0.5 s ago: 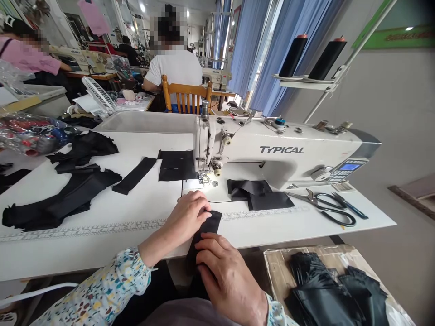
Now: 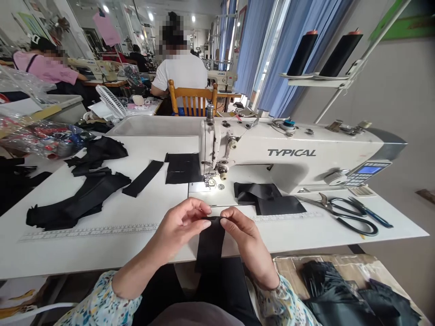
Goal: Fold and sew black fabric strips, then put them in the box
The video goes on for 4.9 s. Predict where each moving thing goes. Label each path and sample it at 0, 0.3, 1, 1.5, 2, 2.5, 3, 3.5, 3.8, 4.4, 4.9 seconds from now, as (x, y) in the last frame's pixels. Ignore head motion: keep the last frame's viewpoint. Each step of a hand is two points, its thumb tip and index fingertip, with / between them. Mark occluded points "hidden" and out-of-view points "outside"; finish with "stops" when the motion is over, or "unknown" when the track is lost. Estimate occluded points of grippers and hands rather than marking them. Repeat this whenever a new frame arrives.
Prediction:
black fabric strip: (211, 244) (199, 244) (201, 233) (198, 238) (190, 244) (178, 210) (174, 202) (173, 204) (173, 203) (173, 206) (173, 207)
left hand: (210, 220)/(211, 215) (207, 219)/(207, 224) (195, 239)/(202, 244) (188, 232)/(194, 235) (181, 215)/(188, 219) (179, 236)/(182, 228) (178, 223)/(183, 212) (179, 218)/(184, 208) (180, 217)/(187, 212) (177, 219)/(183, 219) (178, 221)/(179, 224)
right hand: (223, 218)/(223, 224) (215, 220)/(216, 226) (214, 224)/(210, 241) (213, 222)/(209, 237) (225, 219)/(215, 218) (198, 238)/(186, 231) (192, 220)/(188, 220) (192, 217)/(188, 214) (193, 217)/(187, 216) (193, 218)/(185, 219) (192, 219)/(186, 223)

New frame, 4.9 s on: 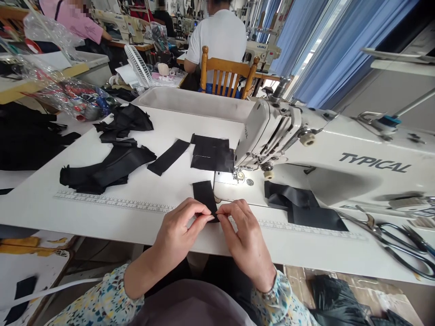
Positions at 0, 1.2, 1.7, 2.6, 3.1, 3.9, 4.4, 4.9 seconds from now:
black fabric strip: (205, 198) (202, 204) (202, 208) (202, 209) (201, 208) (200, 204) (196, 202) (190, 192)
left hand: (208, 214)/(209, 217) (204, 217)/(206, 221) (200, 227)/(200, 238) (196, 232)/(195, 243) (196, 231)/(195, 241) (193, 234)/(212, 240) (190, 235)/(194, 258) (207, 231)/(197, 248)
right hand: (224, 215)/(218, 219) (221, 217)/(222, 227) (221, 228)/(221, 240) (221, 232)/(220, 241) (221, 230)/(221, 239) (224, 229)/(220, 233) stops

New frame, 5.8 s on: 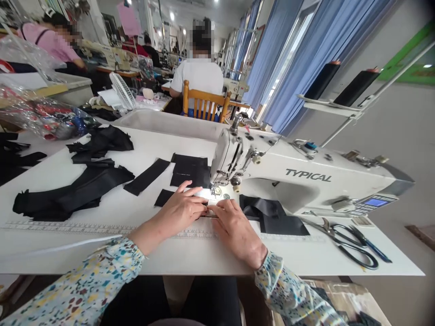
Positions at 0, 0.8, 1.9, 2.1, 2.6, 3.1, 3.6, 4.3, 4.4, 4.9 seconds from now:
black fabric strip: (167, 199) (177, 191) (181, 188) (181, 187) (181, 188) (178, 189) (179, 187) (180, 186) stops
left hand: (204, 210)/(207, 215) (209, 203)/(207, 211) (212, 195)/(214, 200) (211, 195)/(214, 200) (213, 195)/(214, 200) (212, 203)/(212, 209) (207, 201)/(213, 202) (203, 203)/(216, 200) stops
right hand: (216, 220)/(207, 210) (220, 208)/(211, 201) (219, 203)/(213, 194) (220, 203)/(213, 193) (219, 203)/(213, 195) (222, 209)/(212, 204) (222, 211)/(212, 204) stops

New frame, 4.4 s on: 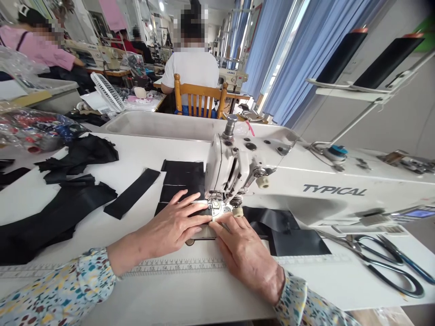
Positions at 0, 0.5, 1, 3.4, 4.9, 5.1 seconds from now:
black fabric strip: (164, 210) (165, 208) (166, 207) (179, 201) stops
black fabric strip: (300, 243) (300, 243) (300, 243) (300, 243) (194, 274) (188, 284)
left hand: (197, 225)/(213, 220) (195, 222)/(213, 220) (198, 218)/(213, 215) (193, 244)/(196, 255) outside/(178, 322) (169, 302)/(180, 286)
right hand: (221, 236)/(208, 227) (223, 236)/(209, 222) (222, 229)/(210, 217) (309, 271)/(306, 251) (218, 287)/(204, 260) (210, 302)/(197, 271)

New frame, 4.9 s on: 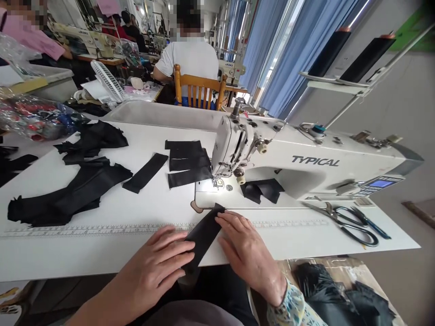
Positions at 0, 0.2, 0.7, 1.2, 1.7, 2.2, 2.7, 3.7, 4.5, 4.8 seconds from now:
black fabric strip: (203, 237) (198, 245) (201, 248) (199, 249) (203, 246) (200, 245) (196, 245) (200, 237) (197, 199) (190, 206)
left hand: (180, 268)/(195, 262) (189, 246)/(196, 236) (205, 216)/(206, 222) (213, 219)/(210, 228) (200, 207)/(208, 223) (204, 211)/(198, 227) (199, 210)/(192, 226) (192, 208)/(198, 216) (163, 196)/(184, 191) (178, 209)/(186, 211)
right hand: (225, 238)/(213, 220) (220, 247)/(208, 227) (228, 228)/(222, 218) (217, 226)/(218, 242) (219, 224)/(221, 239) (221, 222)/(215, 232) (215, 216)/(213, 226) (203, 229)/(202, 215) (212, 222)/(204, 209) (205, 244)/(191, 230)

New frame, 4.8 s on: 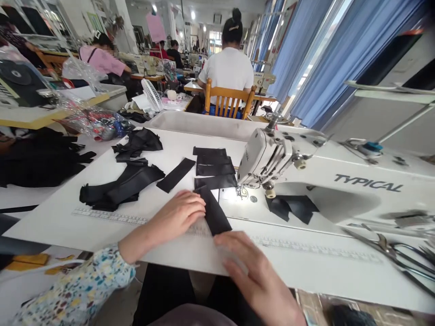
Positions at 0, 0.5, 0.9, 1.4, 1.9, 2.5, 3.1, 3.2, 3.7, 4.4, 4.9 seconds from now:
left hand: (205, 212)/(210, 216) (212, 238)/(219, 228) (213, 226)/(216, 210) (212, 227)/(221, 217) (213, 228)/(221, 224) (215, 228)/(220, 225) (213, 227)/(219, 228) (212, 227)/(218, 229) (212, 227)/(216, 231) (214, 229)/(220, 225) (214, 226)/(216, 228)
right hand: (229, 253)/(217, 235) (225, 233)/(220, 237) (224, 227)/(221, 222) (224, 227)/(220, 224) (225, 229)/(220, 228) (227, 230)/(222, 229) (227, 230)/(220, 231) (227, 230)/(221, 232) (227, 232)/(221, 229) (227, 228)/(222, 233) (228, 229)/(224, 234)

